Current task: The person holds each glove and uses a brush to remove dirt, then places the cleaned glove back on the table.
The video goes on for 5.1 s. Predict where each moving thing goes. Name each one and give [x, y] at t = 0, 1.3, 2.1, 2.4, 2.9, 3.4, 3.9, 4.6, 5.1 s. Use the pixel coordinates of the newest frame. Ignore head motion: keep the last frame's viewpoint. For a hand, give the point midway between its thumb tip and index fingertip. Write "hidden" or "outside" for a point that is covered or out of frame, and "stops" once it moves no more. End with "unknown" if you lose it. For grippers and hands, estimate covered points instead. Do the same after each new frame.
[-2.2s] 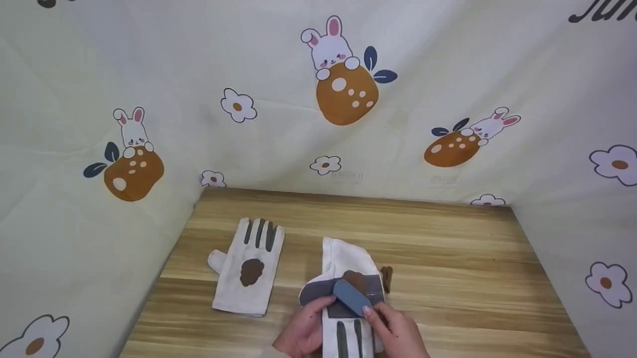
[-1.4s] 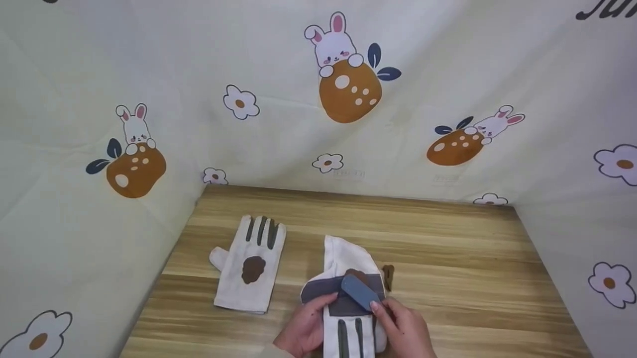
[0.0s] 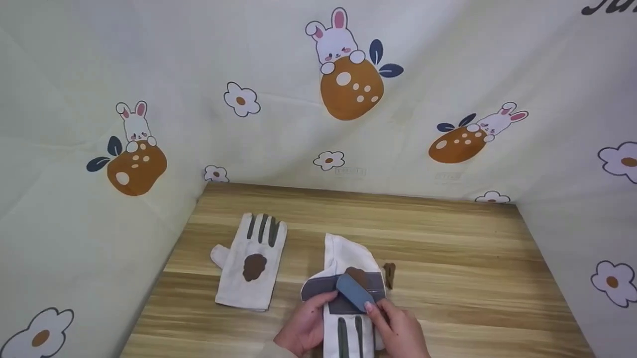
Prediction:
white work glove with gray palm band: [347, 298] [349, 296] [348, 296] [349, 293] [350, 287] stops
blue cleaning brush: [359, 296] [371, 291] [367, 290] [358, 290] [358, 281] [369, 276] [370, 277] [361, 283] [367, 280]
left hand: [340, 294] [341, 291] [341, 293] [341, 289] stops
right hand: [366, 312] [378, 305] [373, 304] [364, 304] [365, 295] [375, 290] [376, 292] [368, 298] [374, 297]

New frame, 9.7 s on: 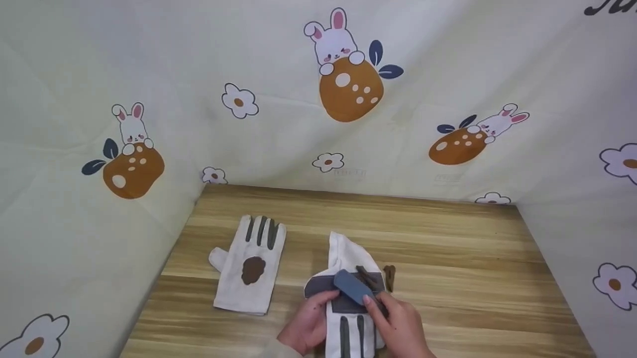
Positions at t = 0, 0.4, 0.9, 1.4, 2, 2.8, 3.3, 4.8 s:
blue cleaning brush: [356, 290] [366, 287] [370, 286] [374, 286] [365, 287] [376, 286] [360, 287] [371, 284]
right hand: [366, 305] [373, 301] [377, 300] [381, 299] [373, 301] [384, 300] [371, 302] [379, 298]

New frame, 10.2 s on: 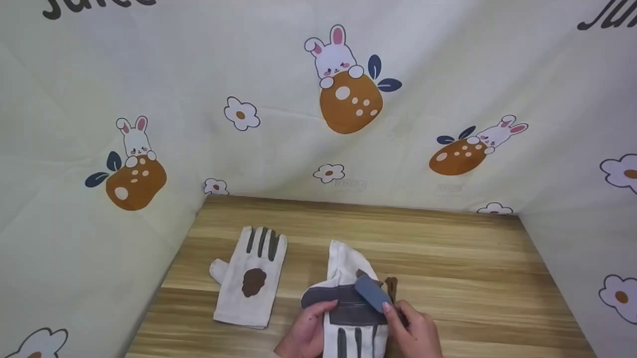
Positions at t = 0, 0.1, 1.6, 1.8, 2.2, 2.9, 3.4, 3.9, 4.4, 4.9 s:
blue cleaning brush: [376, 297] [371, 300] [384, 279] [375, 286] [375, 287] [383, 287] [377, 286] [385, 285] [378, 286] [387, 285]
right hand: [383, 311] [379, 313] [388, 296] [381, 300] [381, 301] [390, 303] [384, 302] [391, 302] [384, 303] [392, 300]

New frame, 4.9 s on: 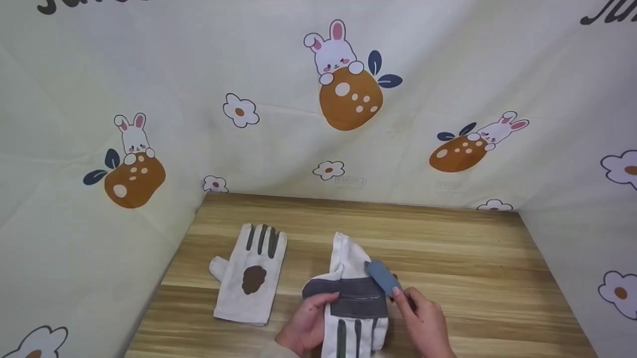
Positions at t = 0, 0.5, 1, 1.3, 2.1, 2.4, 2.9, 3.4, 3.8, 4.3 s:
white work glove with gray palm band: [350, 300] [351, 301] [350, 301] [350, 301] [346, 299] [341, 293] [335, 286] [327, 276] [327, 268] [328, 260]
blue cleaning brush: [387, 281] [395, 283] [399, 283] [400, 284] [396, 290] stops
left hand: [341, 295] [342, 295] [341, 295] [341, 297] [337, 292] [330, 285] [326, 277] [317, 269] [311, 261] [310, 247]
right hand: [392, 297] [400, 300] [404, 299] [405, 301] [401, 305] stops

